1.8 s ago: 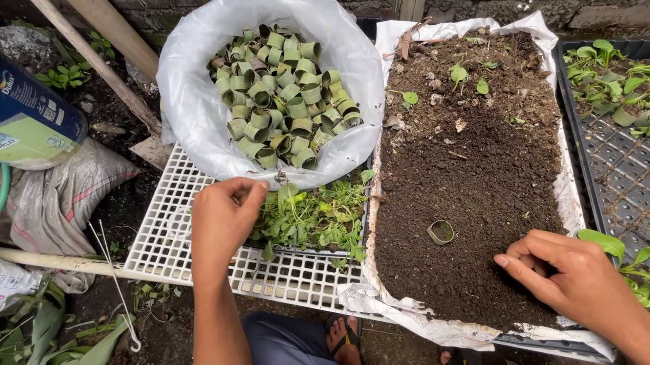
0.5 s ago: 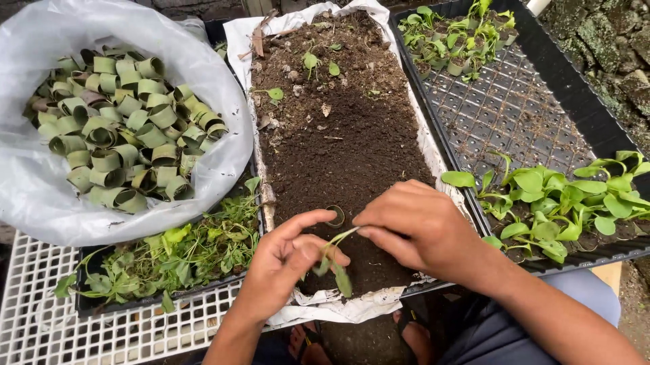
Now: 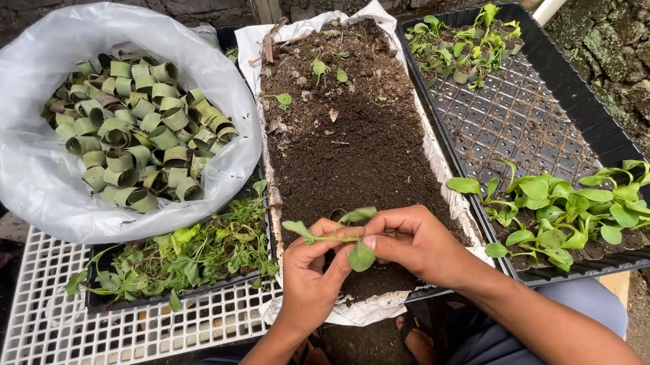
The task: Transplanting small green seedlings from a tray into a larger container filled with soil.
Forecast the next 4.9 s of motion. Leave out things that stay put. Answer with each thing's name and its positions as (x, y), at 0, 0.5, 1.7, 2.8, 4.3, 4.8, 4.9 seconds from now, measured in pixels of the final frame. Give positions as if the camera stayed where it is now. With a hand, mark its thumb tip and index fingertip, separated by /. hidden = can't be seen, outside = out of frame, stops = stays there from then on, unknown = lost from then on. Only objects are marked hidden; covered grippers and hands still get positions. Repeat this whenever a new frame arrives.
green seedling with several oval leaves: (343, 237) (318, 226) (323, 192) (321, 181) (302, 178) stops
left hand: (357, 248)/(363, 231) (330, 243)/(333, 225) (330, 197)/(335, 201) (324, 197)/(329, 188) (309, 192)/(310, 182) (310, 195)/(313, 183) (310, 197)/(313, 185)
right hand: (364, 244)/(368, 253) (355, 266)/(357, 273) (355, 270)/(360, 224) (369, 152)/(356, 166) (352, 228)/(330, 212) (330, 269)/(318, 255) (347, 263)/(338, 258)

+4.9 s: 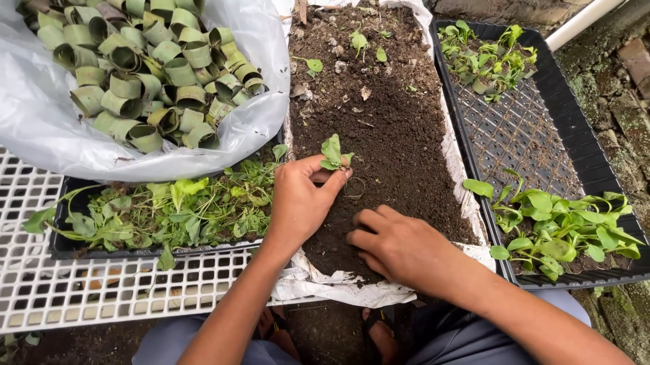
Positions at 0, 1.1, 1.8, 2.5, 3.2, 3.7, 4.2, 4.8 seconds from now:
green seedling with several oval leaves: (334, 155) (330, 160) (334, 168) (335, 169) (330, 167) (327, 171) (325, 171) (327, 163)
left hand: (342, 176)/(347, 164) (335, 175)/(343, 164) (338, 179)/(345, 167) (342, 180)/(345, 171) (334, 182)/(339, 172) stops
right hand: (363, 250)/(353, 244) (365, 221)/(345, 185) (373, 218)/(349, 186) (378, 212)/(365, 168) (363, 192)/(347, 174) (362, 222)/(343, 185) (373, 218)/(345, 184) (371, 213)/(354, 173)

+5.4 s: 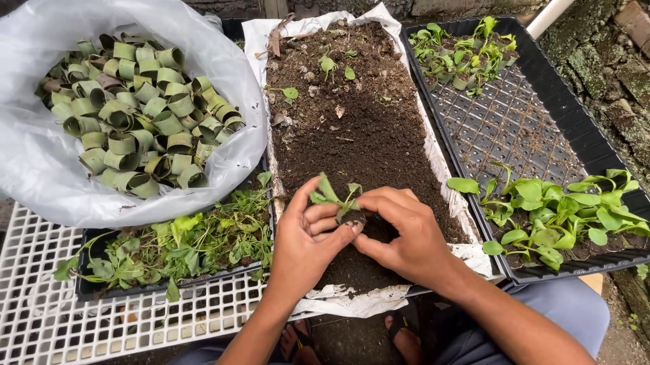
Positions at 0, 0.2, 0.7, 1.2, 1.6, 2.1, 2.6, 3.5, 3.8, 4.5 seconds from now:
green seedling with several oval leaves: (335, 197) (326, 203) (331, 220) (344, 215) (348, 227) (342, 216) (347, 235) (325, 231) (327, 219) (517, 137)
left hand: (358, 228)/(321, 182) (349, 228)/(313, 179) (353, 233)/(317, 179) (351, 235)/(333, 184) (349, 239)/(330, 185) (347, 240)/(313, 184) (356, 242)/(325, 178) (348, 232)/(331, 190) (357, 224)/(355, 211) (549, 140)/(563, 102)
right hand: (355, 232)/(351, 207) (354, 248)/(363, 164) (363, 224)/(353, 213) (364, 220)/(357, 208) (364, 223)/(360, 211) (360, 236)/(353, 210) (360, 232)/(355, 208) (356, 229)/(353, 201) (370, 227)/(367, 192) (528, 161)/(517, 147)

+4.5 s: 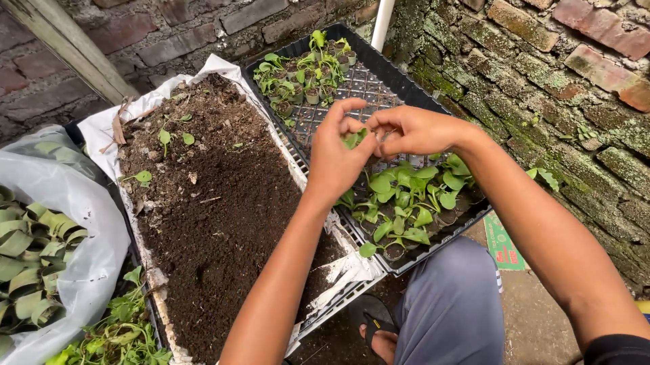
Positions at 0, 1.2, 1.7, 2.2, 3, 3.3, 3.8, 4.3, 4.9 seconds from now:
green seedling with long curved stem: outside outside outside outside (211, 292) (186, 297) (186, 297) (186, 297) (208, 291)
small rolled leaf ring pot: hidden hidden hidden hidden hidden hidden hidden (210, 295) (251, 271)

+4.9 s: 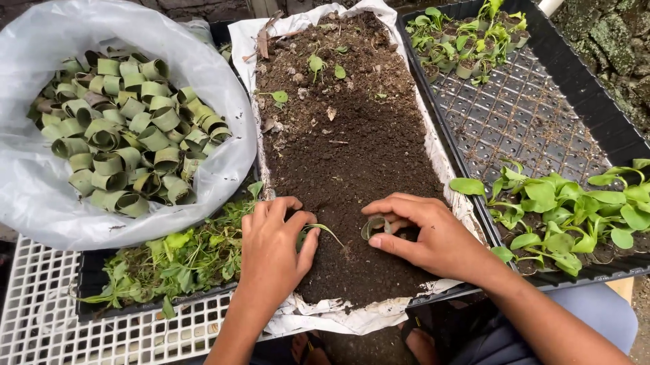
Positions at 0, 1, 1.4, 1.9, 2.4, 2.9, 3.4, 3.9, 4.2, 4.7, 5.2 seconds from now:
green seedling with long curved stem: (313, 230) (294, 186) (282, 205) (304, 172) (268, 176) (280, 178) (312, 178) (312, 184) (310, 180) (317, 183) (308, 175)
small rolled leaf ring pot: (376, 228) (312, 216) (312, 216) (312, 216) (316, 213) stops
left hand: (316, 230)/(311, 222) (271, 219)/(258, 210) (299, 231)/(309, 214) (310, 186)/(316, 187) (279, 189)/(287, 196) (288, 190)/(298, 194) (319, 197)/(322, 191) (319, 201)/(323, 197) (316, 197)/(320, 190) (318, 200)/(326, 197) (313, 194)/(322, 189)
right hand: (371, 242)/(361, 214) (321, 209)/(324, 204) (315, 247)/(313, 235) (352, 203)/(351, 171) (327, 224)/(318, 200) (334, 187)/(314, 179) (360, 229)/(352, 194) (343, 217)/(325, 184) (357, 277)/(352, 233) (362, 210)/(354, 210) (367, 132)/(350, 142)

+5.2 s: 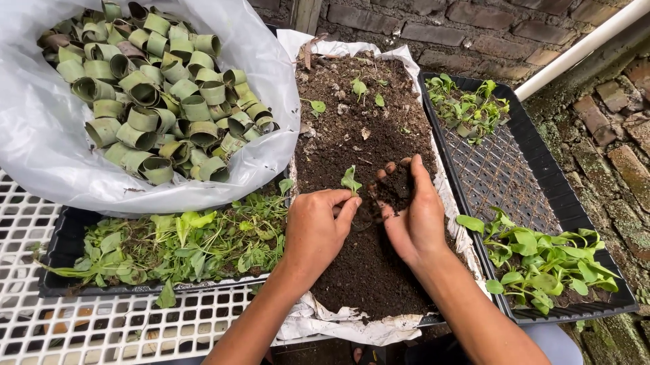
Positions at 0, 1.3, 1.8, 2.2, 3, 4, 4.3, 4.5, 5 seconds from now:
green seedling with long curved stem: (351, 184) (354, 185) (350, 187) (347, 190) (349, 193) (351, 196) stops
left hand: (352, 202)/(359, 199) (360, 200)/(363, 208) (358, 206)/(360, 214) (352, 210)/(356, 205) (357, 209)/(360, 207) (359, 211)/(358, 207) (359, 213)/(357, 207) stops
right hand: (418, 157)/(398, 163) (377, 251)/(360, 218) (343, 291)/(338, 271) (383, 231)/(368, 222) (360, 255)/(358, 212) (372, 254)/(366, 218) (378, 258)/(368, 212) (381, 252)/(367, 206) (392, 252)/(379, 200)

